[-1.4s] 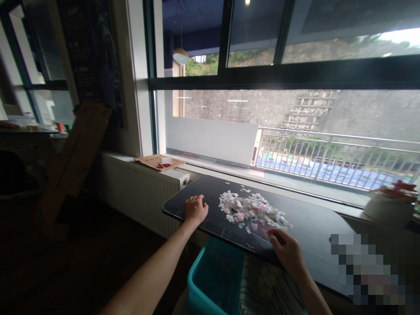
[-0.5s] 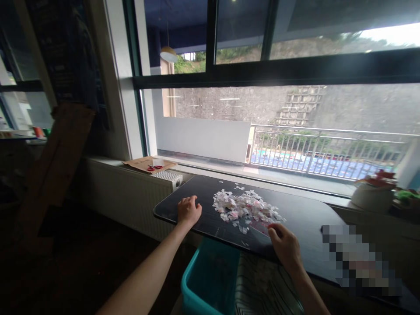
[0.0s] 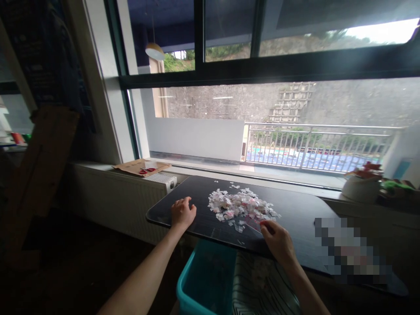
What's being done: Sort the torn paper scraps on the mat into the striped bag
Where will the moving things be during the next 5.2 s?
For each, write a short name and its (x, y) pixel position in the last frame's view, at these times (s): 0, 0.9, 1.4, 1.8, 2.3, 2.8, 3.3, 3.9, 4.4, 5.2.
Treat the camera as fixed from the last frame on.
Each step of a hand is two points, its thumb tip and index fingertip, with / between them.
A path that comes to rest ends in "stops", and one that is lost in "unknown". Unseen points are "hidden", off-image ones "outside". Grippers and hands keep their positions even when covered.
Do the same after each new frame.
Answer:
pink transparent protractor: (255, 226) (240, 219) (235, 230) (234, 235) (234, 235) (249, 231) (249, 231) (246, 233) (244, 234) (254, 230)
right hand: (263, 225)/(259, 224) (247, 223)/(244, 224) (244, 230)/(240, 234) (243, 236)/(240, 240) (243, 237)/(240, 241) (257, 233)/(254, 235) (257, 232)/(253, 234) (255, 234)/(251, 235) (252, 236)/(249, 238) (261, 230)/(258, 229)

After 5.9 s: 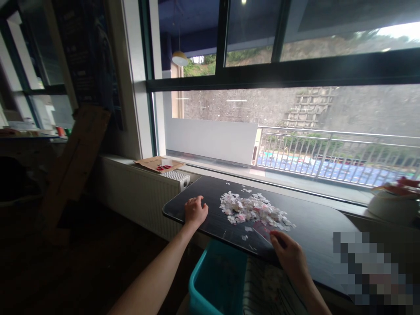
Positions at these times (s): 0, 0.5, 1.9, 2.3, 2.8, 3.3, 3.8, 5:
pink transparent protractor: (264, 233) (257, 240) (258, 235) (253, 237) (253, 231) (249, 236) (252, 236) (249, 242)
right hand: (272, 235)/(269, 234) (265, 243)/(261, 245) (267, 239)/(262, 238) (263, 238)/(259, 239) (262, 233)/(258, 233) (259, 238)/(255, 240) (262, 239)/(258, 240) (260, 244)/(256, 247)

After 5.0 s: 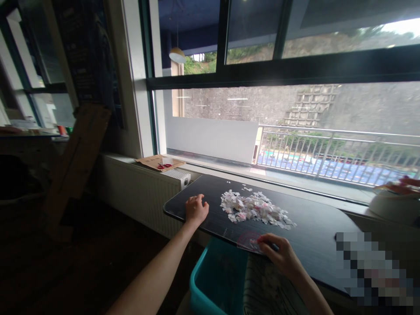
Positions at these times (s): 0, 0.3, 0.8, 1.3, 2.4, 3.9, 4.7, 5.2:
pink transparent protractor: (249, 241) (257, 226) (272, 222) (273, 227) (283, 231) (282, 232) (277, 240) (278, 242)
right hand: (260, 242)/(257, 246) (267, 230)/(262, 227) (282, 227)/(278, 224) (283, 229)/(278, 229) (294, 228)/(287, 232) (292, 228)/(287, 235) (286, 235)/(282, 243) (285, 236)/(282, 244)

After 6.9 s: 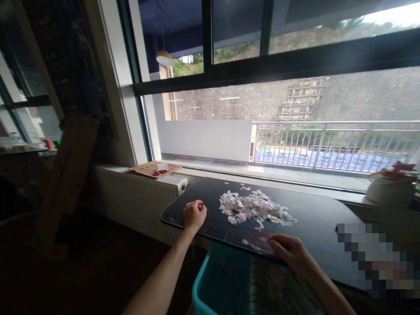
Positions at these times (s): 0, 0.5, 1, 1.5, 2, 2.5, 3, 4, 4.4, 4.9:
pink transparent protractor: (260, 242) (256, 242) (257, 244) (272, 230) (263, 235) (261, 239) (259, 240) (268, 236) (255, 244) (273, 239)
right hand: (270, 242)/(266, 248) (267, 244)/(265, 250) (268, 245)/(265, 251) (280, 231)/(276, 233) (272, 236)/(268, 236) (271, 239)/(266, 241) (268, 242)/(266, 247) (276, 236)/(272, 238) (266, 246)/(263, 251) (283, 243)/(279, 247)

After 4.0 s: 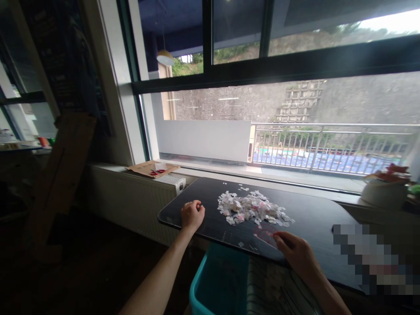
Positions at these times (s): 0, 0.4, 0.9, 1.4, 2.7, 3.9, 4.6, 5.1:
pink transparent protractor: (266, 236) (253, 244) (270, 239) (270, 246) (293, 259) (270, 222) (275, 232) (277, 231)
left hand: (200, 206)/(201, 204) (200, 206)/(201, 204) (201, 206)/(201, 204) (209, 209)/(211, 207) (242, 245)/(244, 220) (216, 212)/(217, 207) (214, 212)/(215, 212) (213, 210)/(215, 207)
right hand: (273, 236)/(270, 238) (263, 246)/(260, 250) (280, 243)/(276, 247) (283, 250)/(277, 252) (308, 266)/(299, 270) (277, 226)/(271, 226) (285, 238)/(282, 242) (290, 237)/(285, 234)

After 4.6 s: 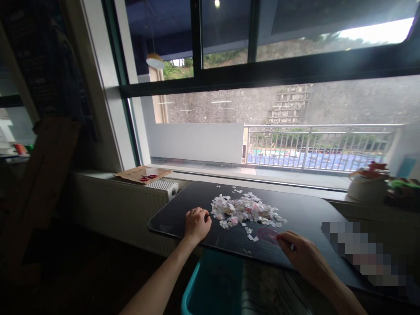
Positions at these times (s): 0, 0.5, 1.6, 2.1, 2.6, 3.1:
left hand: (208, 217)/(208, 217) (206, 215)/(208, 212) (203, 217)/(205, 214) (205, 215)/(206, 212) (205, 215)/(205, 211) (204, 215)/(205, 208)
right hand: (277, 240)/(275, 245) (282, 239)/(277, 236) (282, 237)/(276, 229) (278, 233)/(273, 227) (275, 230)/(270, 224) (277, 230)/(271, 228)

